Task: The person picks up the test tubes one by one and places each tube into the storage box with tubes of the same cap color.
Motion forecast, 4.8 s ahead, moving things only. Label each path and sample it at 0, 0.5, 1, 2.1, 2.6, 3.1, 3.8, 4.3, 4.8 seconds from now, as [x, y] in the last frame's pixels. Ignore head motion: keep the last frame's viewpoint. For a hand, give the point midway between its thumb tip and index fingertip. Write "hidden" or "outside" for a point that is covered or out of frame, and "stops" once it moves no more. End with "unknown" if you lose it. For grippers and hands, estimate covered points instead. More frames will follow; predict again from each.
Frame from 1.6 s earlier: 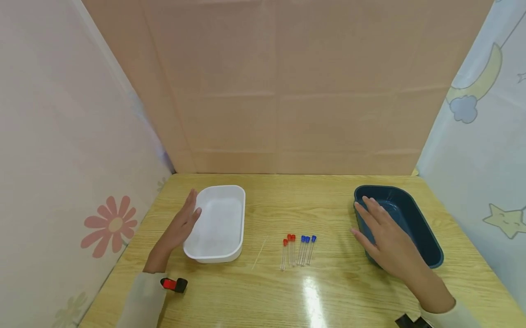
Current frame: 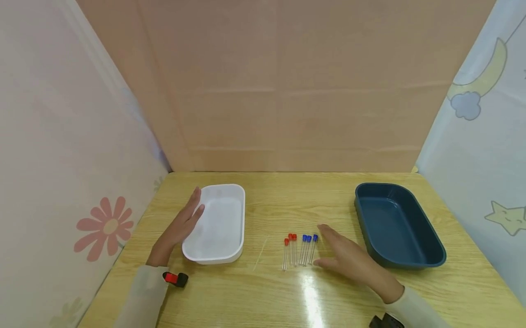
clear test tube with blue cap: [313, 250] [313, 250] [313, 250] [313, 248] [310, 243] [298, 235] [269, 228] [249, 227] [234, 227]
right hand: [322, 246] [318, 248] [316, 249] [317, 249] [315, 244] [301, 235] [272, 229] [250, 228] [235, 227]

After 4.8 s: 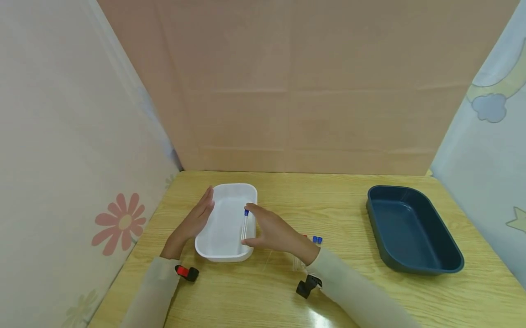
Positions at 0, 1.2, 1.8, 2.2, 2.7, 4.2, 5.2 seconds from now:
clear test tube with blue cap: [245, 226] [220, 225] [216, 228] stops
right hand: [246, 226] [220, 228] [216, 231] [215, 231] [216, 231] [218, 223] [234, 233]

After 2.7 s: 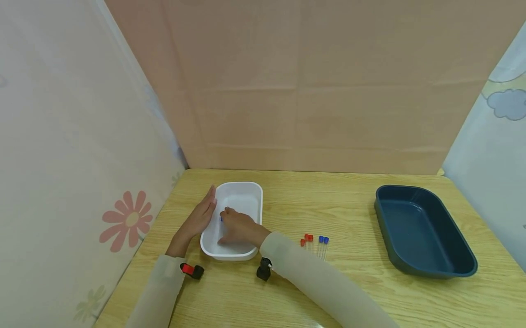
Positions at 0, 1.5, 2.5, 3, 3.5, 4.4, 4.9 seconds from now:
right hand: [221, 230] [223, 222] [239, 233] [248, 236] [262, 243] [287, 250] [304, 254]

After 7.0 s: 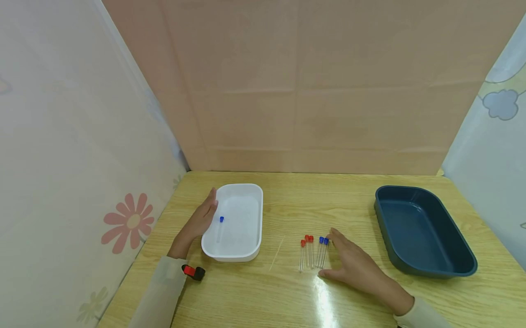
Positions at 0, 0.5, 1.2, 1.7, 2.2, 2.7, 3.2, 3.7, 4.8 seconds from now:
clear test tube with blue cap: [324, 253] [324, 253] [327, 252] [325, 246] [316, 241] [308, 238] [300, 236] [290, 233] [267, 228]
right hand: [328, 256] [329, 255] [331, 253] [331, 244] [322, 242] [314, 238] [305, 237] [295, 235] [270, 230]

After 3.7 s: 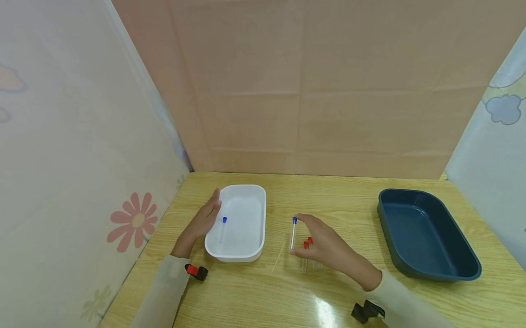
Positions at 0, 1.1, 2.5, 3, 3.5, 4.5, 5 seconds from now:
clear test tube with blue cap: [293, 234] [271, 229] [242, 226] [239, 227] [232, 226] [227, 229] [227, 228]
right hand: [298, 236] [273, 231] [244, 229] [241, 229] [234, 228] [228, 231] [228, 231]

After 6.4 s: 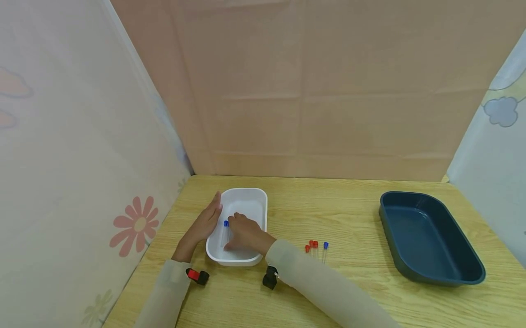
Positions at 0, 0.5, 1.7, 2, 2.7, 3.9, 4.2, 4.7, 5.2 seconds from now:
right hand: [229, 237] [228, 239] [237, 235] [242, 238] [259, 242] [300, 252] [306, 254] [315, 256] [322, 257]

